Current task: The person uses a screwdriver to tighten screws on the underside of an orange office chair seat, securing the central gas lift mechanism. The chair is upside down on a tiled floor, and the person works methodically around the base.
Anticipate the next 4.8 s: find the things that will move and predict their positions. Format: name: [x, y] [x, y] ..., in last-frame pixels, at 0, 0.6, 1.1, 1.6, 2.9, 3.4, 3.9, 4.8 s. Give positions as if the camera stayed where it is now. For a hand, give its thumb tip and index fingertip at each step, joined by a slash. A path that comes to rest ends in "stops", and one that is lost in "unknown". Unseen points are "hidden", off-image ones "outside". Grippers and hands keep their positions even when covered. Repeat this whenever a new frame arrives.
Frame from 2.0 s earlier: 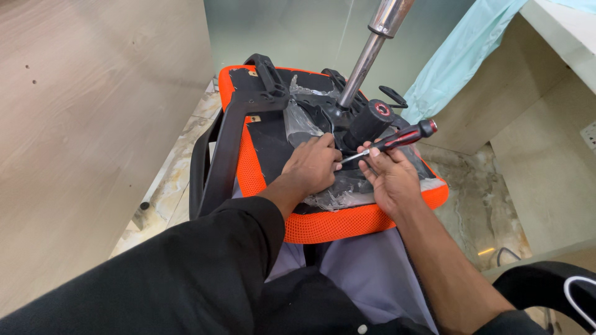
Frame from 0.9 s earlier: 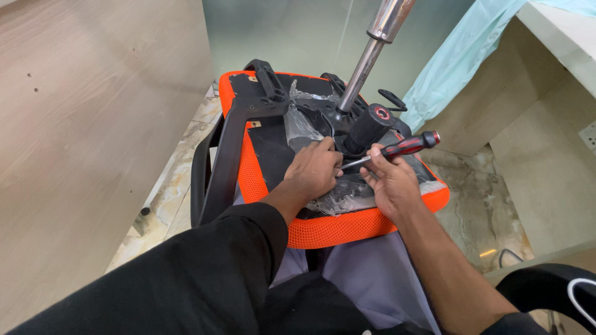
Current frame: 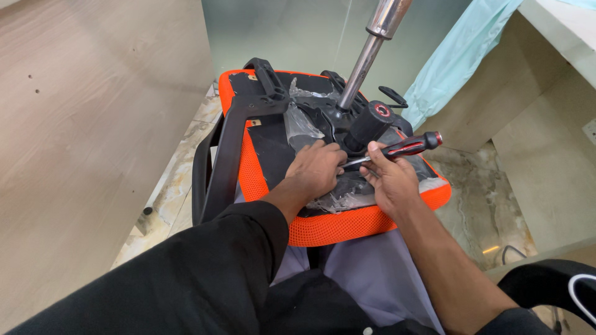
right hand: [373, 145]/[374, 144] [381, 153]/[383, 142] [382, 154]/[383, 141] [379, 149]/[382, 145] stops

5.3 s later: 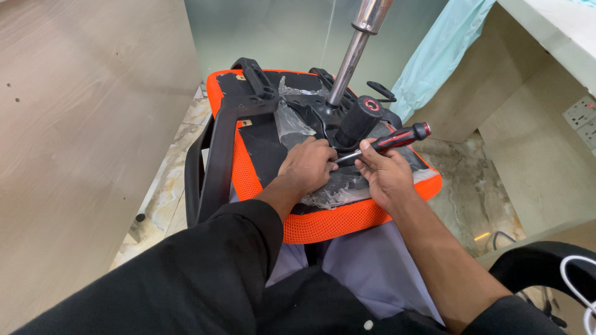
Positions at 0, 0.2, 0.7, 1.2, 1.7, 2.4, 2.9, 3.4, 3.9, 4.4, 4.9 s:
red and black screwdriver: [383, 143] [381, 142] [381, 139] [381, 146] [380, 143] [320, 106] [312, 77] [310, 76] [325, 62] [317, 62] [311, 70]
orange and black office chair: [318, 140] [318, 140] [318, 140] [318, 140] [318, 140] [306, 149] [310, 145] [311, 153] [316, 155] [315, 157] [309, 159]
left hand: [334, 167]/[333, 164] [334, 166]/[334, 161] [332, 165]/[334, 160] [333, 168]/[334, 161] [332, 171]/[330, 161] [268, 145]/[261, 102] [255, 106]/[249, 93] [270, 110]/[259, 98] [275, 115]/[270, 105] [274, 111]/[267, 98] [280, 122]/[258, 113]
right hand: [366, 144]/[368, 141] [367, 152]/[369, 136] [369, 150]/[373, 134] [365, 150]/[373, 135] [363, 146]/[368, 138] [305, 111]/[304, 107] [297, 80]/[303, 73] [294, 80]/[303, 72] [310, 61]/[321, 58] [302, 62]/[312, 60] [295, 70]/[305, 68]

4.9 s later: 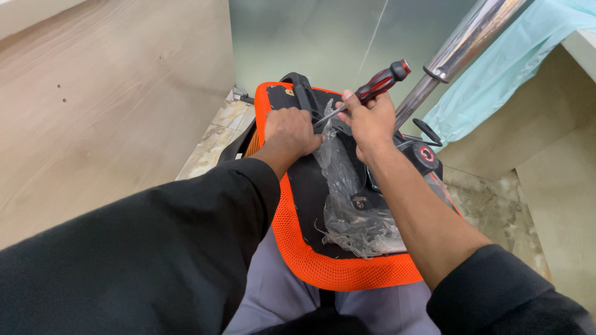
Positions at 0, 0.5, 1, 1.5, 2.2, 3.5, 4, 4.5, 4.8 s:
red and black screwdriver: [363, 95] [357, 94] [356, 96] [358, 99] [360, 110] [353, 134] [350, 145] [352, 137] [352, 139]
left hand: [323, 140]/[301, 128] [320, 129]/[308, 122] [320, 129]/[310, 122] [318, 129]/[308, 124] [318, 129]/[307, 122] [313, 133]/[306, 123] [312, 131]/[311, 124] stops
right hand: [347, 93]/[357, 92] [336, 84]/[340, 101] [345, 97]/[351, 86] [358, 93]/[367, 84] [374, 103]/[386, 78] [362, 129]/[378, 149] [355, 148]/[360, 146] [359, 143]/[368, 129] [351, 154]/[359, 131]

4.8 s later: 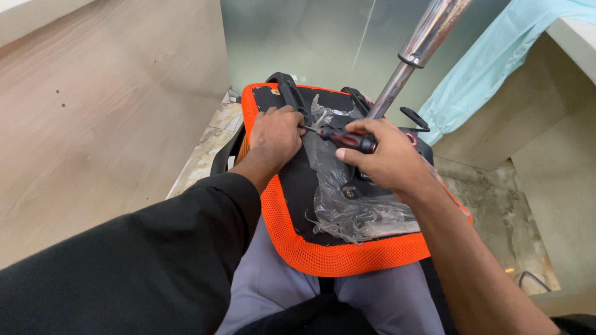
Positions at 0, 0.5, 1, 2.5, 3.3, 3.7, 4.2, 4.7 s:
red and black screwdriver: [337, 137] [336, 133] [337, 130] [342, 125] [338, 125] [337, 123] [343, 122] [343, 125]
left hand: [302, 130]/[301, 125] [305, 132]/[301, 129] [301, 131]/[301, 119] [314, 128]/[308, 122] stops
right hand: [337, 151]/[344, 128] [340, 140]/[348, 125] [346, 131]/[353, 126] [357, 113]/[363, 120] [353, 126]/[361, 120] [352, 129]/[352, 113] [361, 126]/[362, 112] [359, 119]/[360, 121]

